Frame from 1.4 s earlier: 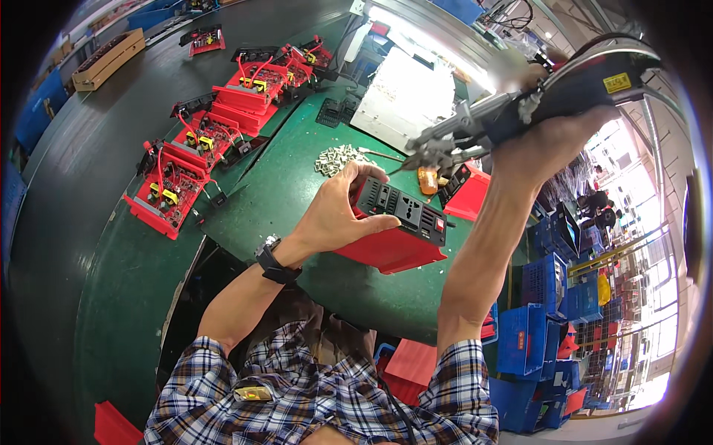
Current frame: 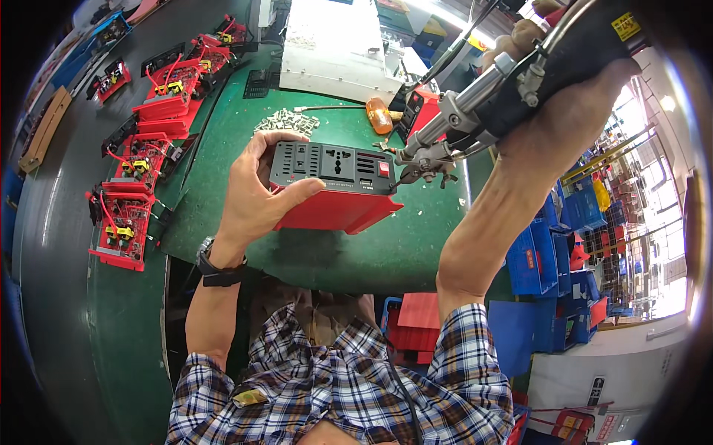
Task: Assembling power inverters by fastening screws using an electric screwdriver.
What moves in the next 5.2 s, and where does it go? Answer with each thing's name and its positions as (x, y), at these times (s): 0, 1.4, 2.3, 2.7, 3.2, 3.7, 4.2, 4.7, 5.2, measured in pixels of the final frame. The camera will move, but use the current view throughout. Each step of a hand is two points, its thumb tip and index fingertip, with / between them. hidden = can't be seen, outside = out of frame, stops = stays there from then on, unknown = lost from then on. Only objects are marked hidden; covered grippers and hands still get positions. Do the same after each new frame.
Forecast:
red power inverter with black socket panel: (332, 187) (336, 187) (333, 193) (322, 275) (328, 249) (336, 212) (334, 204) (336, 206) (335, 212)
electric screwdriver with screw feeder: (524, 89) (404, 2) (350, 38) stops
flat metal blade: hidden hidden hidden (307, 172) (307, 172) (309, 173) (442, 200) (412, 223) (403, 229)
left hand: (319, 184)/(300, 139) (329, 187)/(306, 141) (324, 213)/(307, 152) (319, 345)/(303, 298) (329, 292)/(303, 223) (329, 241)/(301, 187) (332, 225)/(303, 174) (336, 233)/(302, 176) (337, 244)/(303, 184)
right hand: (624, 57)/(555, 11) outside (352, 227)/(373, 153) (341, 346)/(357, 306) (329, 183)/(321, 160) (323, 179)/(330, 173) (448, 209)/(443, 201) (424, 239)/(417, 218) (435, 251)/(421, 225)

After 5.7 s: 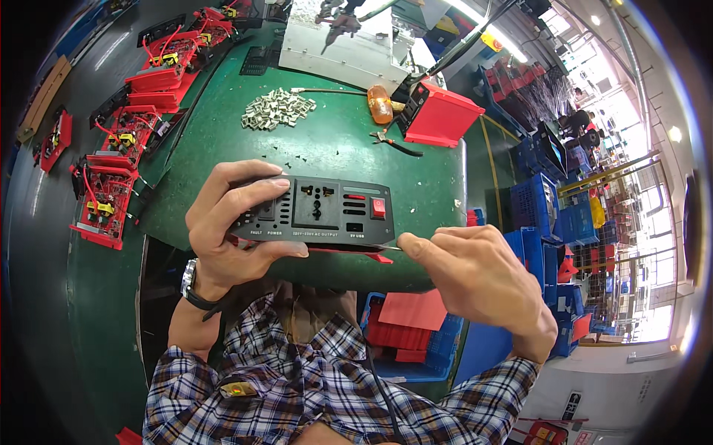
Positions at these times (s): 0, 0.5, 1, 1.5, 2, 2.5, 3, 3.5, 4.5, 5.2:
red power inverter with black socket panel: (314, 215) (310, 211) (305, 249) (310, 246) (310, 194) (324, 201) (323, 187) (328, 185) (323, 193) (323, 195)
flat metal blade: (391, 248) (399, 240) (364, 162) (357, 161) stops
small metal clip: hidden hidden hidden (297, 118) (396, 240) (380, 233) (378, 215) hidden hidden hidden
left hand: (312, 251)/(283, 182) (308, 253)/(275, 177) (304, 311)/(271, 236) (311, 301)/(282, 235) (314, 229)/(280, 161) (323, 230)/(287, 163) (324, 213)/(293, 154) (323, 207)/(294, 153) (327, 221)/(291, 164) (334, 225)/(299, 166)
right hand: (434, 270)/(406, 236) (436, 259)/(420, 247) (356, 169)/(354, 158) (295, 125)/(301, 124) (414, 223)/(413, 223) (383, 231)/(387, 230) (383, 214)/(384, 213) (380, 205)/(380, 203) (379, 217)/(374, 211) (384, 215)/(375, 211)

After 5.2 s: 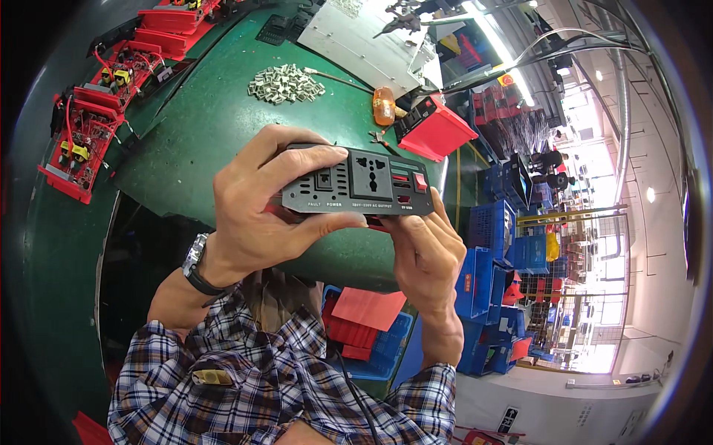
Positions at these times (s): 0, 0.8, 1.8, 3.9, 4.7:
red power inverter with black socket panel: (359, 186) (361, 172) (353, 186) (360, 168) (359, 173)
electric screwdriver with screw feeder: (414, 16) (414, 16) (414, 16) (541, 92) (636, 241)
left hand: (360, 217)/(344, 150) (350, 185)/(342, 131) (337, 228)/(343, 145) (324, 185)/(363, 159) (328, 192)/(369, 164)
right hand: (394, 215)/(390, 210) (382, 218)/(388, 196) (362, 222)/(387, 152) (523, 45)/(527, 45) (623, 205)/(630, 160)

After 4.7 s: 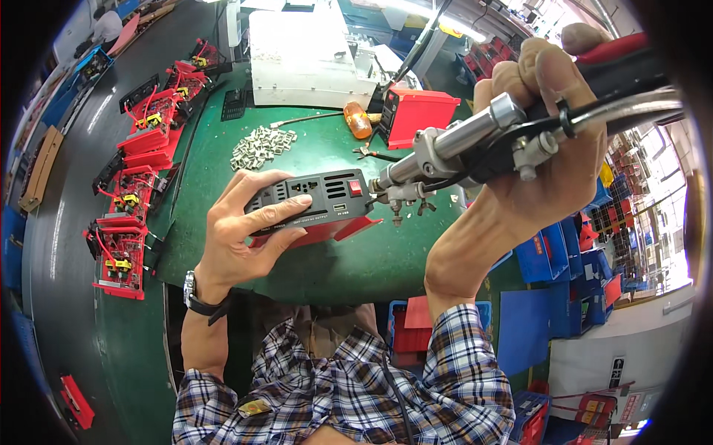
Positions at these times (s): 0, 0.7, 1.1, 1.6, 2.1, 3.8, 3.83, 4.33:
electric screwdriver with screw feeder: (524, 133) (570, 122) (483, 109) (498, 122) (536, 115) (75, 182) (74, 185) (140, 81)
left hand: (299, 233)/(310, 199) (297, 239)/(311, 207) (295, 241)/(309, 208) (308, 235)/(317, 201) (299, 224)/(270, 170) (318, 234)/(247, 162) (318, 235)/(246, 162) (315, 230)/(261, 170)
right hand: (577, 82)/(552, 15) (626, 74)/(596, 27) (543, 19)/outside (534, 25)/outside unknown

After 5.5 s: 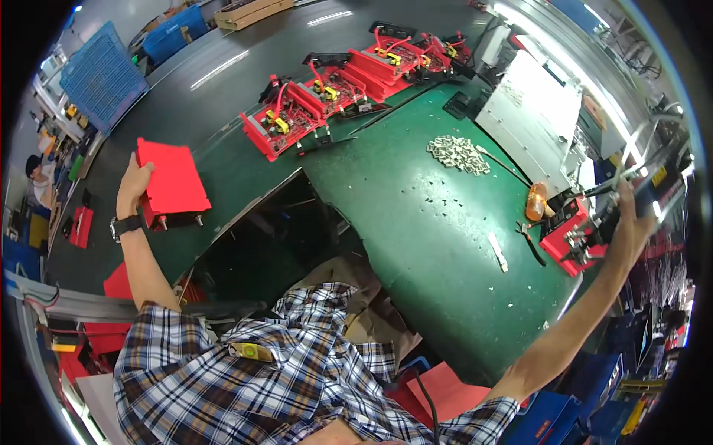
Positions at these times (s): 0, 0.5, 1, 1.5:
electric screwdriver with screw feeder: (618, 211) (597, 144) hidden hidden
left hand: (151, 158)/(141, 146) (227, 88)/(226, 90) (351, 82)/(353, 78) (464, 367)/(499, 379)
right hand: (627, 186)/(632, 183) (581, 143)/(590, 140) (507, 404)/(509, 400) (384, 408)/(380, 404)

